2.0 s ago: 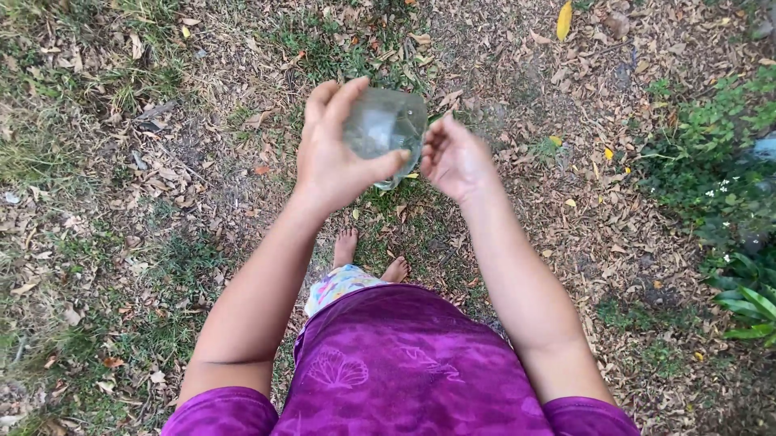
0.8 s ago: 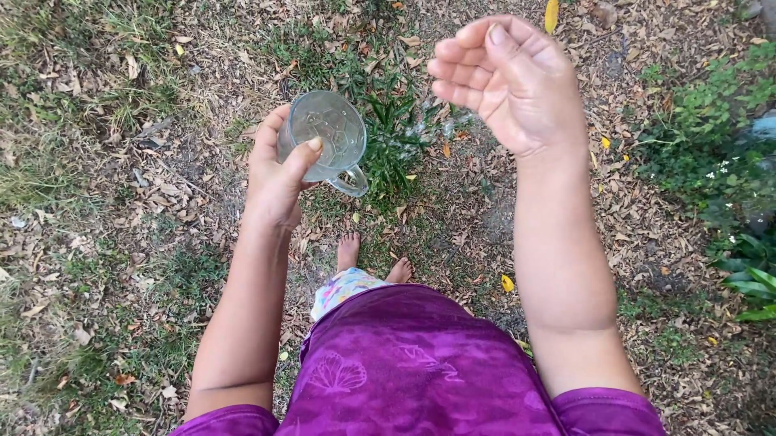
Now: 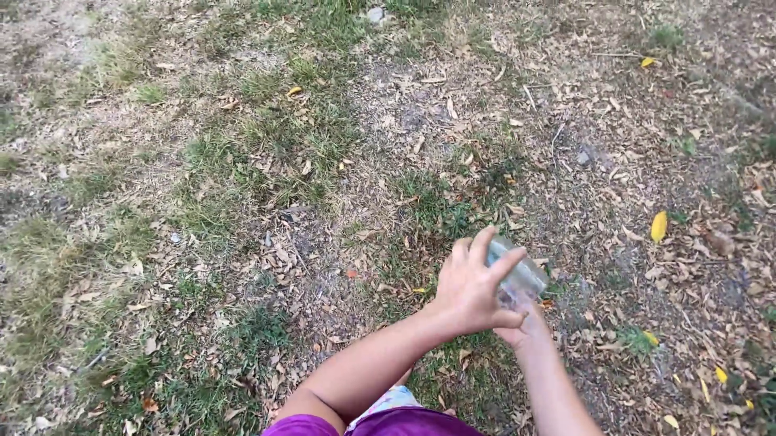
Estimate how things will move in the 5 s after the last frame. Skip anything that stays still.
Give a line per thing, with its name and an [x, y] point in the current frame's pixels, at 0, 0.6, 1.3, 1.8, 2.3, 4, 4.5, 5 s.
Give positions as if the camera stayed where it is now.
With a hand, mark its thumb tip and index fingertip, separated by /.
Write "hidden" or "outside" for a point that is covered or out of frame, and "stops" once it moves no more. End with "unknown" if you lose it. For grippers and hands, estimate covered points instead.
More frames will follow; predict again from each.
clear plastic mug with handle: [517, 272] [485, 247] [472, 266] [526, 271] [464, 252] outside outside outside
left hand: [514, 321]/[523, 252] [490, 266]/[466, 209] [479, 282]/[455, 229] [514, 319]/[538, 261] [463, 260]/[445, 223] unknown
right hand: [512, 282]/[500, 275] [533, 246]/[523, 260] [559, 260]/[541, 262] [523, 276]/[508, 264] [568, 258]/[547, 255] outside outside outside

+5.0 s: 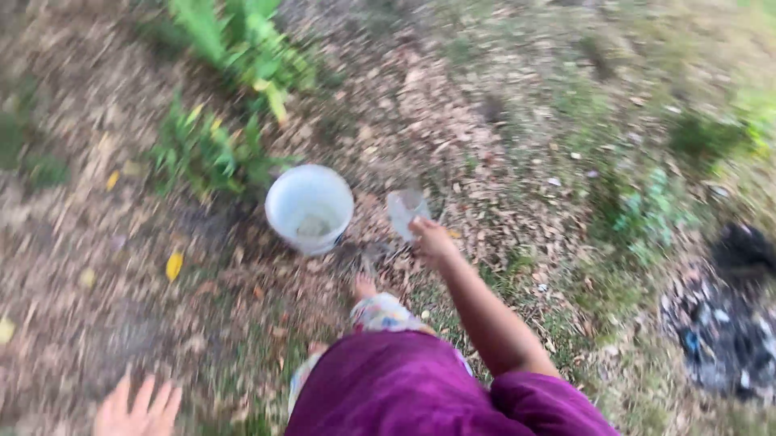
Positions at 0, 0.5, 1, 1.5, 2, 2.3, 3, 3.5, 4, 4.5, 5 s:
clear plastic mug with handle: [407, 213] [333, 182] [315, 199] [308, 215] [302, 227] [297, 204] [253, 217] [136, 417] outside outside outside
right hand: [415, 220]/[408, 225] [345, 184]/[340, 193] [321, 202]/[320, 210] [318, 229]/[320, 235] [307, 228]/[308, 230] [313, 204]/[314, 209] [274, 199]/[282, 201] [157, 373]/[173, 369] outside outside outside

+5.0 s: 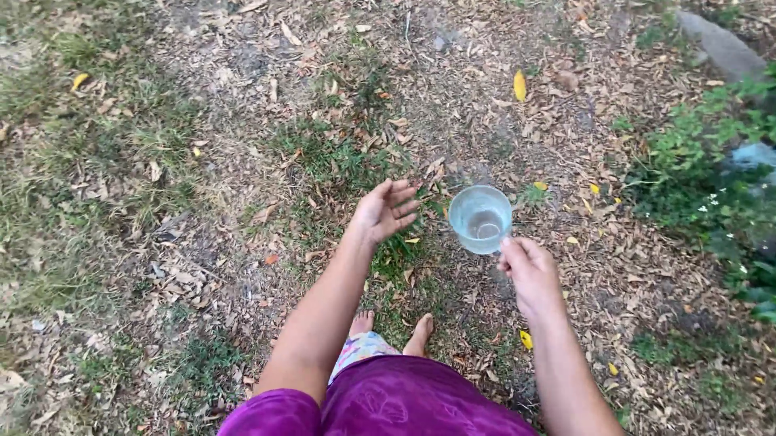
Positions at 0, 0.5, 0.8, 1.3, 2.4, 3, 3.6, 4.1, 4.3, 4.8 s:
clear plastic mug with handle: [480, 218] [458, 209] [492, 218] [471, 222] [459, 217] [471, 214] [469, 226] [479, 221] [492, 227] [480, 227]
left hand: [389, 182]/[408, 187] [406, 189]/[414, 200] [422, 157]/[444, 168] [392, 181]/[408, 188] [388, 175]/[403, 183] [401, 156]/[419, 170] [396, 175]/[412, 182] [410, 178]/[420, 193] [422, 146]/[445, 153] [408, 181]/[423, 186]
right hand: [505, 243]/[501, 254] [486, 231]/[482, 245] [521, 242]/[515, 253] [496, 245]/[495, 258] [484, 239]/[483, 251] [499, 235]/[494, 246] [493, 248]/[494, 261] [503, 243]/[499, 252] [518, 249]/[513, 260] [500, 250]/[505, 263]

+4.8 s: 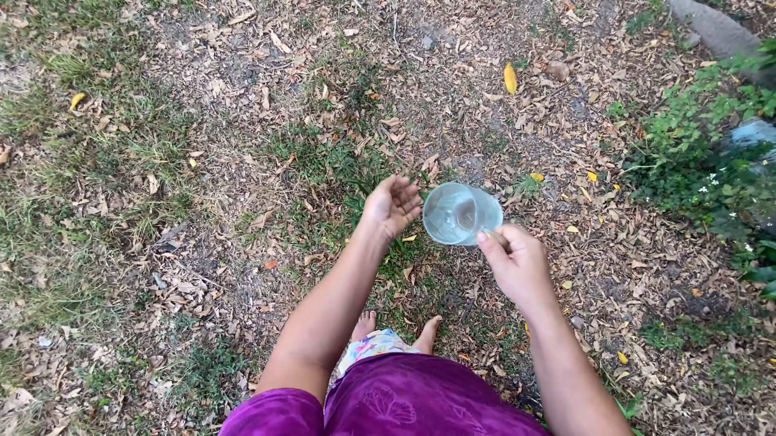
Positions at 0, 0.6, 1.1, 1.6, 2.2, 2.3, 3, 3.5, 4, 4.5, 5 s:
clear plastic mug with handle: [461, 214] [468, 206] [459, 213] [460, 195] [463, 209] [454, 205] [472, 203] [463, 208] [465, 197] [465, 205] [473, 191]
left hand: [392, 175]/[408, 179] [392, 140]/[417, 146] [388, 160]/[407, 165] [394, 162]/[407, 176] [388, 156]/[406, 163] [394, 177]/[408, 182] [387, 107]/[407, 109] [395, 179]/[409, 186] [388, 144]/[404, 155] [387, 138]/[405, 145] [400, 177]/[413, 180]
right hand: [482, 236]/[488, 250] [494, 225]/[491, 234] [479, 233]/[485, 248] [487, 217]/[484, 228] [481, 231]/[487, 244] [472, 229]/[483, 243] [496, 223]/[493, 233] [475, 231]/[484, 238] [486, 218]/[487, 231] [481, 229]/[487, 239] [494, 215]/[494, 226]

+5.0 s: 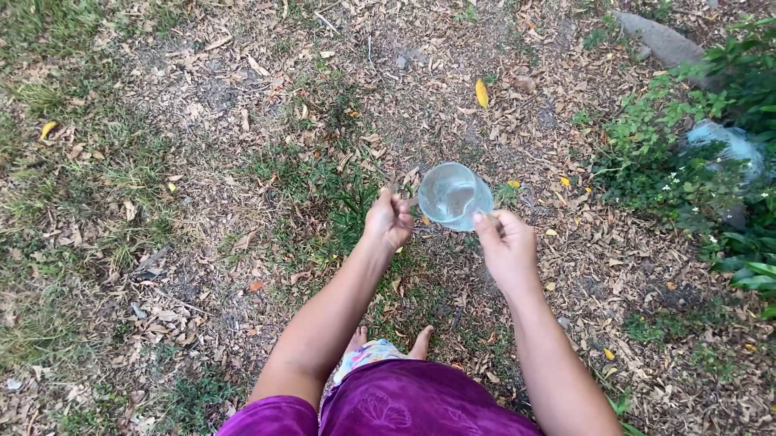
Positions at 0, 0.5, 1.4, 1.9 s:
clear plastic mug with handle: [455, 196] [465, 215] [446, 206] [459, 214]
left hand: [384, 188]/[397, 191] [382, 122]/[398, 119] [372, 160]/[392, 169] [359, 152]/[379, 154]
right hand: [475, 218]/[476, 228] [485, 234]/[485, 246] [465, 224]/[469, 234] [472, 234]/[480, 242]

